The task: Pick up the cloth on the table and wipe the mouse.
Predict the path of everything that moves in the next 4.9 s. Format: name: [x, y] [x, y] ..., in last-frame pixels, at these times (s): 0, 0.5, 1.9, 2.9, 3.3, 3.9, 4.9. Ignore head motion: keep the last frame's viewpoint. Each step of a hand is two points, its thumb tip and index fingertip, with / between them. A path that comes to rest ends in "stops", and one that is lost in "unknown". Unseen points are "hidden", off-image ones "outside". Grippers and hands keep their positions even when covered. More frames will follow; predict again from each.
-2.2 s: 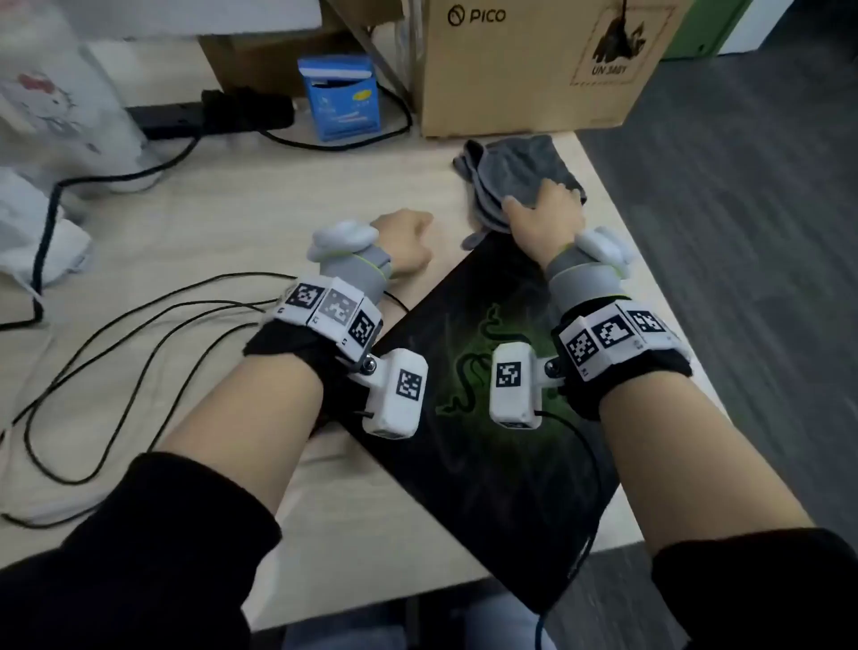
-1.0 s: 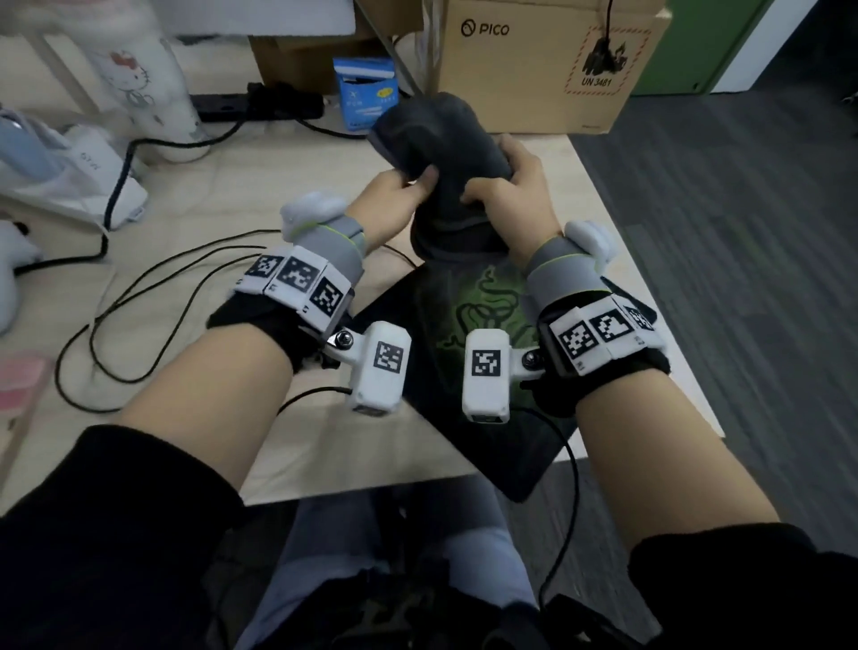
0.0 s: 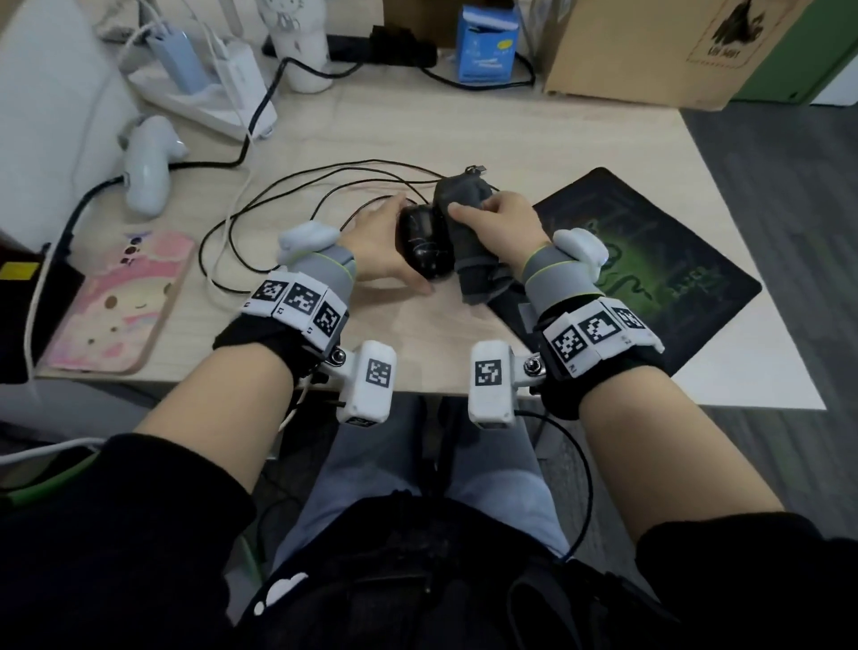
dark gray cloth: [469, 239] [428, 228] [436, 211] [416, 204] [429, 234] [498, 195] [458, 172]
black wired mouse: [422, 240] [408, 237] [418, 242] [418, 243] [416, 255] [429, 242] [429, 193]
left hand: [442, 294]/[411, 215] [447, 279]/[422, 220] [449, 281]/[404, 198] [440, 280]/[381, 174] [442, 284]/[395, 196] [434, 292]/[407, 205] [473, 243]/[422, 138]
right hand: [447, 202]/[481, 219] [411, 212]/[432, 188] [412, 217]/[416, 203] [416, 219]/[403, 217] [441, 265]/[417, 253] [520, 186]/[529, 194] [454, 121]/[436, 143]

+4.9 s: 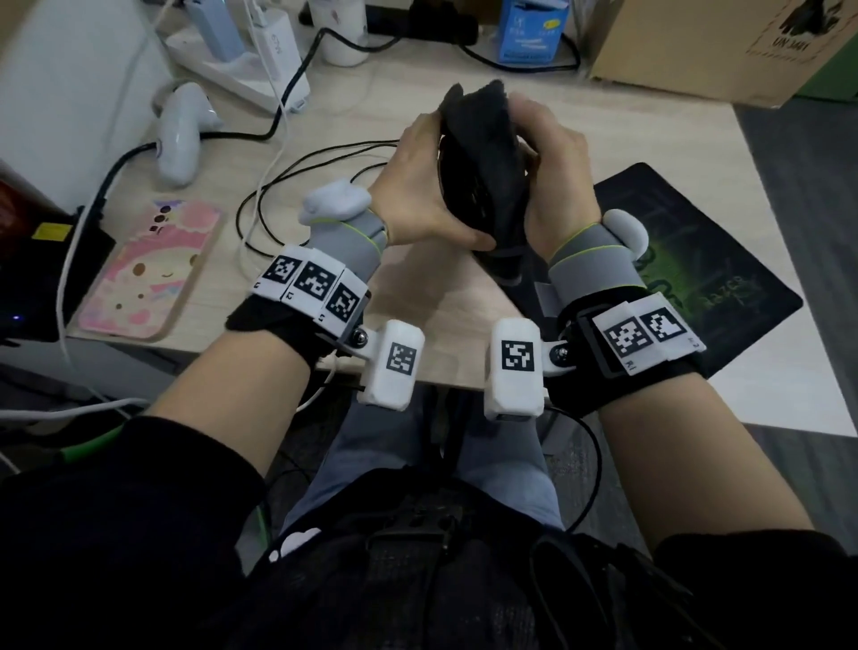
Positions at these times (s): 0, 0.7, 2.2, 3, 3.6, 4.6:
dark gray cloth: [493, 161] [464, 160] [462, 169] [458, 158] [487, 167] [468, 159]
left hand: [503, 237]/[458, 122] [495, 224]/[451, 121] [502, 215]/[461, 142] [486, 231]/[439, 102] [486, 256]/[463, 127] [471, 233]/[427, 89]
right hand: [494, 106]/[473, 128] [449, 126]/[429, 155] [439, 138]/[416, 159] [422, 127]/[424, 148] [458, 97]/[445, 142] [447, 99]/[478, 163]

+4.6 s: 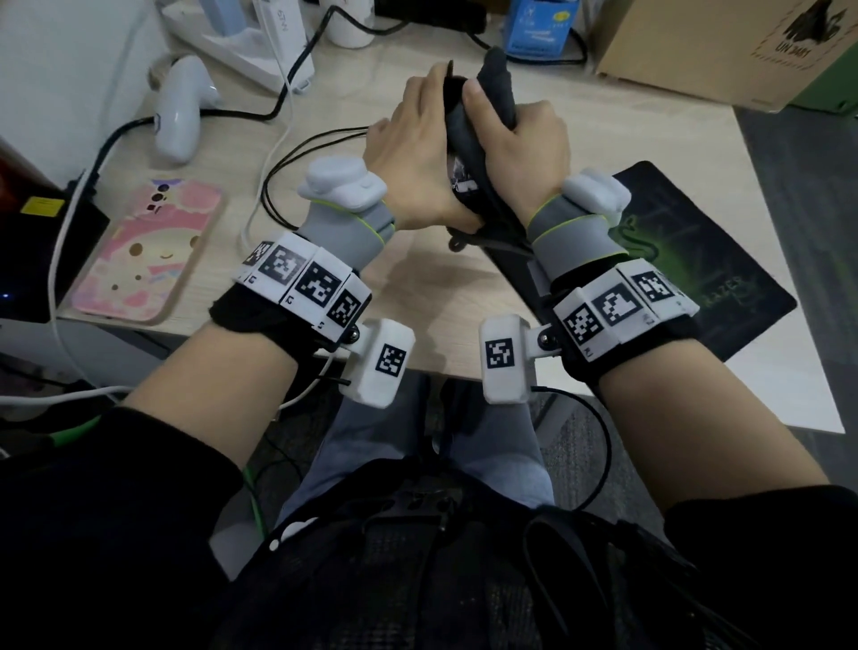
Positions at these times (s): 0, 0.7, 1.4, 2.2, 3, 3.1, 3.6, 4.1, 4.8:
dark gray cloth: [485, 147] [498, 168] [485, 172] [513, 166] [489, 161] [491, 161] [497, 168] [483, 140] [505, 186]
black wired mouse: [463, 161] [451, 145] [451, 157] [478, 186] [460, 181] [462, 182] [456, 164] [438, 140] [461, 161]
left hand: [484, 224]/[445, 74] [491, 208]/[444, 100] [489, 227]/[457, 111] [487, 244]/[489, 145] [475, 228]/[476, 181] [475, 227]/[476, 174] [430, 124]/[465, 152] [429, 138]/[461, 149] [442, 151]/[463, 160]
right hand: [467, 85]/[496, 153] [484, 105]/[439, 134] [470, 112]/[442, 149] [506, 95]/[471, 124] [477, 91]/[484, 139] [496, 80]/[503, 129] [484, 103]/[499, 162] [460, 118]/[466, 139] [491, 110]/[483, 158]

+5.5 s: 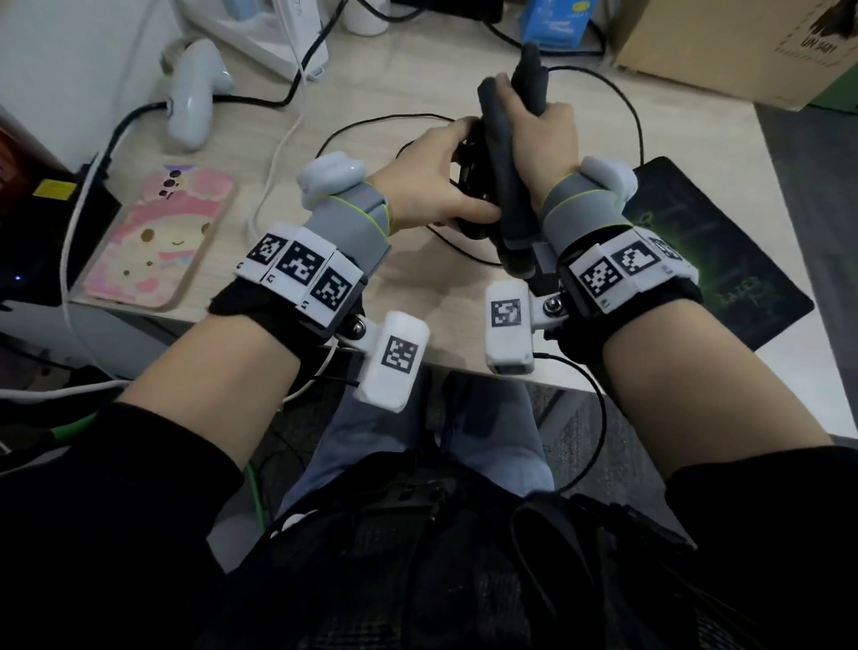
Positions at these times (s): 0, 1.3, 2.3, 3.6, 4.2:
dark gray cloth: [507, 161] [523, 177] [504, 167] [550, 149] [590, 148]
black wired mouse: [475, 174] [437, 199] [450, 223] [443, 254] [443, 254]
left hand: [507, 212]/[497, 147] [451, 237]/[461, 185] [497, 215]/[508, 156] [521, 187]/[518, 200] [532, 181]/[533, 204]
right hand: [490, 70]/[494, 120] [530, 109]/[543, 147] [503, 131]/[506, 163] [578, 103]/[567, 118] [632, 105]/[619, 118]

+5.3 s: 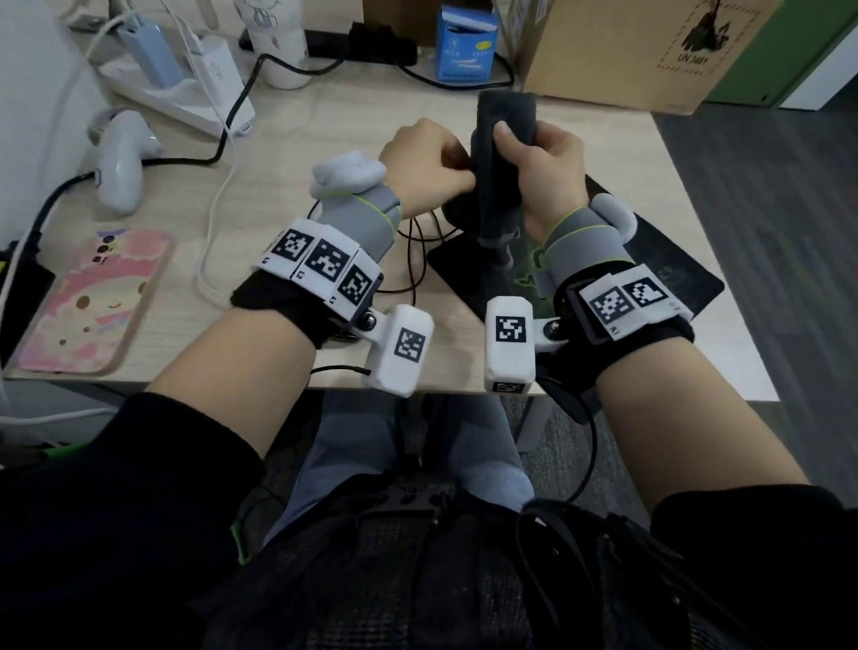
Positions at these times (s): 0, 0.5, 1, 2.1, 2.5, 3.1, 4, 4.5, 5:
dark gray cloth: [496, 161] [480, 170] [489, 159] [470, 146] [476, 160] [487, 159] [491, 150] [490, 159] [495, 154]
left hand: [477, 176]/[473, 175] [385, 153]/[399, 161] [412, 163]/[413, 172] [446, 177]/[443, 187] [417, 211]/[427, 207] [402, 221]/[405, 227] [427, 206]/[411, 214] [456, 178]/[467, 136] [472, 170]/[464, 155]
right hand: [490, 134]/[485, 139] [498, 133]/[489, 144] [524, 116]/[515, 127] [466, 110]/[461, 116] [485, 121]/[477, 129] [505, 114]/[500, 125] [527, 103]/[529, 118] [497, 109]/[494, 115] [486, 100]/[486, 120]

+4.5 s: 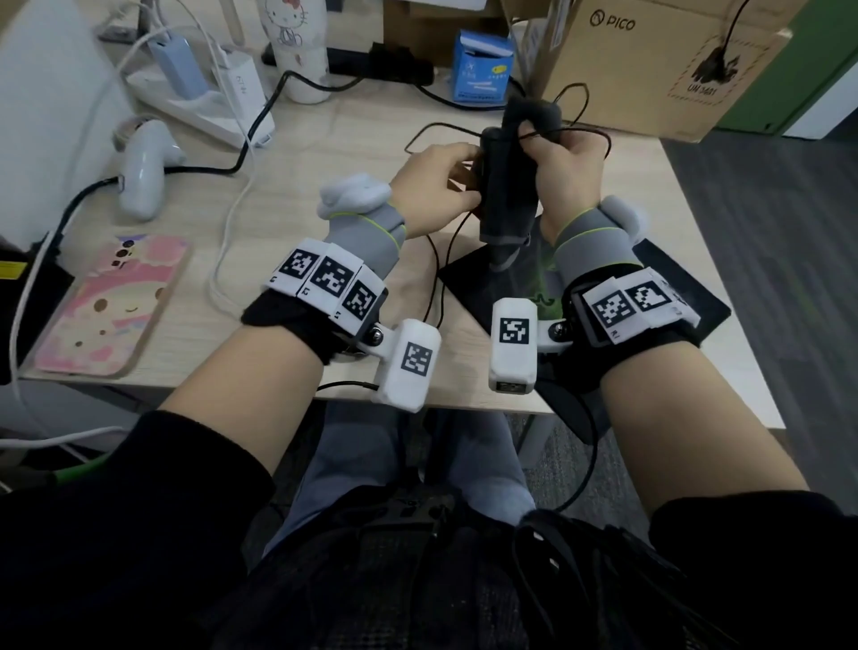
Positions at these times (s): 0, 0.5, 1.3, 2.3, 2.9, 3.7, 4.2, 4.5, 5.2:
dark gray cloth: [507, 181] [513, 177] [513, 168] [513, 151] [512, 155] [504, 176] [504, 179] [524, 157] [518, 159]
left hand: [473, 198]/[485, 158] [489, 191]/[481, 176] [502, 157]/[502, 147] [456, 208]/[448, 211] [454, 201]/[459, 216] [476, 188]/[476, 202] [472, 208]/[473, 213] [437, 241]/[437, 255] [439, 241]/[445, 258]
right hand: [516, 134]/[512, 139] [506, 125]/[505, 144] [511, 122]/[506, 138] [533, 94]/[545, 125] [528, 107]/[531, 131] [509, 129]/[516, 154] [507, 134]/[510, 159] [545, 114]/[543, 128] [533, 111]/[526, 126]

